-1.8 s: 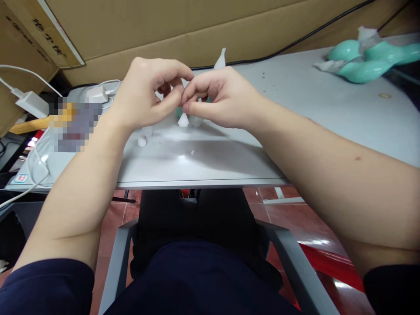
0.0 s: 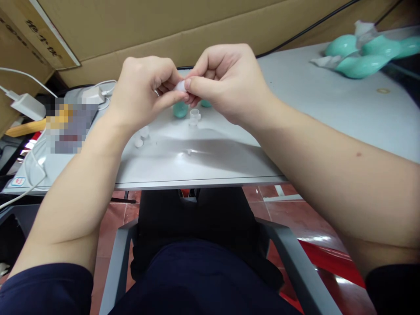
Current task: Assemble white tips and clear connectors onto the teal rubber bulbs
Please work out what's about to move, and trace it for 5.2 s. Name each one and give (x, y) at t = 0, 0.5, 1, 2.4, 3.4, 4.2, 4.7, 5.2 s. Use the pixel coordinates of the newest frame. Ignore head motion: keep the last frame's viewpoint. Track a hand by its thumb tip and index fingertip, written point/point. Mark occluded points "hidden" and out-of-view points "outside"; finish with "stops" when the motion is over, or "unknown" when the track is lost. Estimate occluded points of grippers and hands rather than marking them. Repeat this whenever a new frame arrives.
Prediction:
white cone tip: (180, 87) (182, 84) (180, 84) (180, 83) (179, 128) (177, 129) stops
clear plastic connector: (194, 117) (194, 117) (194, 117) (194, 117) (194, 117) (194, 117) (189, 114) (185, 97)
left hand: (196, 99)/(175, 95) (193, 96)/(175, 92) (191, 90)/(171, 93) (182, 90)/(168, 97) (171, 130)/(179, 134) (180, 123)/(182, 125) (183, 115)/(185, 114) (198, 98)/(200, 95)
right hand: (177, 87)/(191, 87) (177, 85)/(190, 83) (168, 87)/(187, 79) (171, 85)/(188, 80) (194, 135)/(187, 143) (198, 117)/(194, 113) (190, 120)/(194, 118) (169, 109)/(188, 95)

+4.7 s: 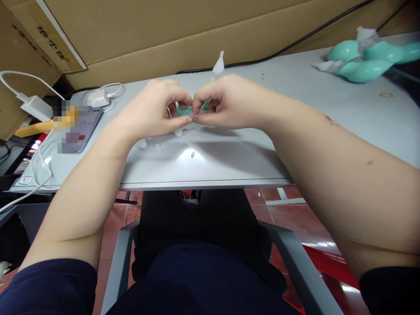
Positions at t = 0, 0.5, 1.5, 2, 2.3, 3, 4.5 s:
clear plastic connector: (193, 116) (191, 101) (187, 93) (184, 94) (185, 95) (185, 96) (185, 93)
left hand: (187, 117)/(189, 117) (202, 101)/(203, 98) (190, 90)/(195, 90) (193, 92)/(192, 94) (190, 94)/(193, 98) (197, 95)/(192, 97) (206, 109)/(185, 95)
right hand: (193, 122)/(197, 121) (174, 112)/(192, 98) (183, 88)/(189, 93) (185, 94)/(195, 97) (190, 97)/(195, 94) (180, 96)/(196, 97) (177, 104)/(195, 103)

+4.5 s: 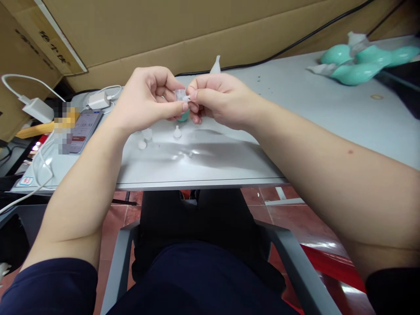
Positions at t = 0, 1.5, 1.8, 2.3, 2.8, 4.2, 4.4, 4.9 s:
clear plastic connector: (182, 96) (182, 124) (188, 130) stops
tiny white valve: (191, 155) (191, 155) (191, 155) (191, 155) (191, 155) (175, 148) (171, 147) (160, 146)
left hand: (203, 111)/(183, 98) (167, 123)/(182, 121) (155, 103)/(171, 99) (136, 114)/(143, 98) (136, 124)/(151, 110) (137, 145)/(126, 138) (143, 148)/(132, 148) (150, 138)/(133, 145)
right hand: (175, 106)/(193, 105) (194, 124)/(195, 126) (195, 119)/(192, 120) (190, 107)/(186, 108) (194, 87)/(196, 88) (178, 144)/(183, 152) (168, 139)/(179, 148) (160, 141)/(164, 147)

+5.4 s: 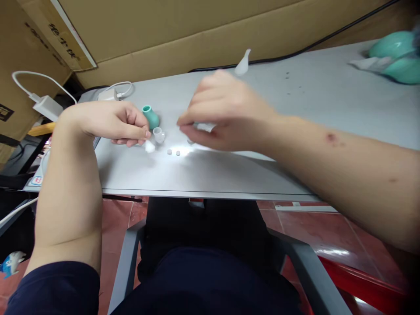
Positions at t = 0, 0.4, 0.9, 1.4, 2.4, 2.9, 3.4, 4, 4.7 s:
teal rubber bulb: (230, 100) (230, 100) (237, 99) (274, 68) (246, 88) (253, 79) (233, 105) (243, 108) (243, 108)
white cone tip: (243, 64) (243, 64) (259, 62) (335, 7) hidden (329, 20) (323, 30) (297, 68) (317, 48)
clear plastic connector: hidden hidden hidden hidden (342, 10) (274, 50) (273, 56) (236, 88) (232, 75)
left hand: (156, 143)/(135, 144) (150, 147)/(137, 148) (154, 152)/(139, 147) (208, 76)/(183, 90) (235, 98)/(231, 103) (237, 92)/(236, 90) (232, 107)/(229, 92) (232, 94)/(221, 105) (244, 81)/(229, 98)
right hand: (178, 120)/(182, 129) (230, 86)/(232, 29) (231, 87)/(243, 79) (253, 37)/(281, 48) outside/(319, 12) (256, 38)/(271, 45) (245, 48)/(264, 58) (233, 95)/(260, 80) (245, 61)/(287, 69)

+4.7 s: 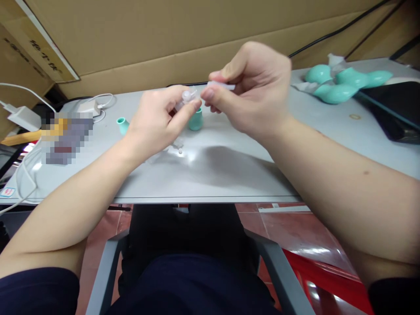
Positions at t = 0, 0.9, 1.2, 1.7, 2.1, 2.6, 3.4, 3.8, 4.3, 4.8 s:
white cone tip: (220, 87) (202, 144) (201, 144) (201, 144) (201, 144) (201, 144) (201, 144) (201, 144) (201, 144) hidden
clear plastic connector: (189, 95) (194, 113) (188, 112) (191, 104) (187, 98) (188, 96) (188, 102) (194, 129) (198, 132) (195, 135)
left hand: (199, 101)/(192, 113) (193, 119)/(208, 102) unknown
right hand: (181, 91)/(225, 94) (200, 144)/(197, 144) (183, 127)/(203, 106) (182, 115)/(202, 104) (178, 107)/(205, 106) (182, 102)/(199, 107) (210, 105)/(222, 101) (212, 136)/(216, 138) (216, 136)/(209, 137) (208, 128)/(213, 135)

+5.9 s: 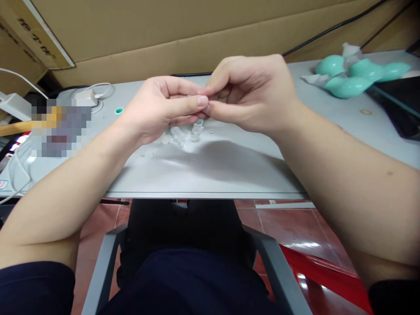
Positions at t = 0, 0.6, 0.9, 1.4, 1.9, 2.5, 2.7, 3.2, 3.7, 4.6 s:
left hand: (205, 103)/(204, 99) (208, 89)/(203, 99) (203, 92)/(208, 103) (207, 89)/(203, 102) (203, 92)/(203, 105) (204, 134)/(204, 132) (195, 146)/(203, 152) (196, 150)/(210, 147) (156, 290)/(153, 295) (145, 255)/(133, 267)
right hand: (185, 112)/(207, 106) (187, 107)/(207, 101) (185, 107)/(202, 105) (184, 108)/(206, 101) (188, 111)/(206, 101) (217, 127)/(213, 128) (216, 139)/(215, 144) (213, 140)/(216, 143) (210, 130)/(213, 133) (203, 112)/(205, 116)

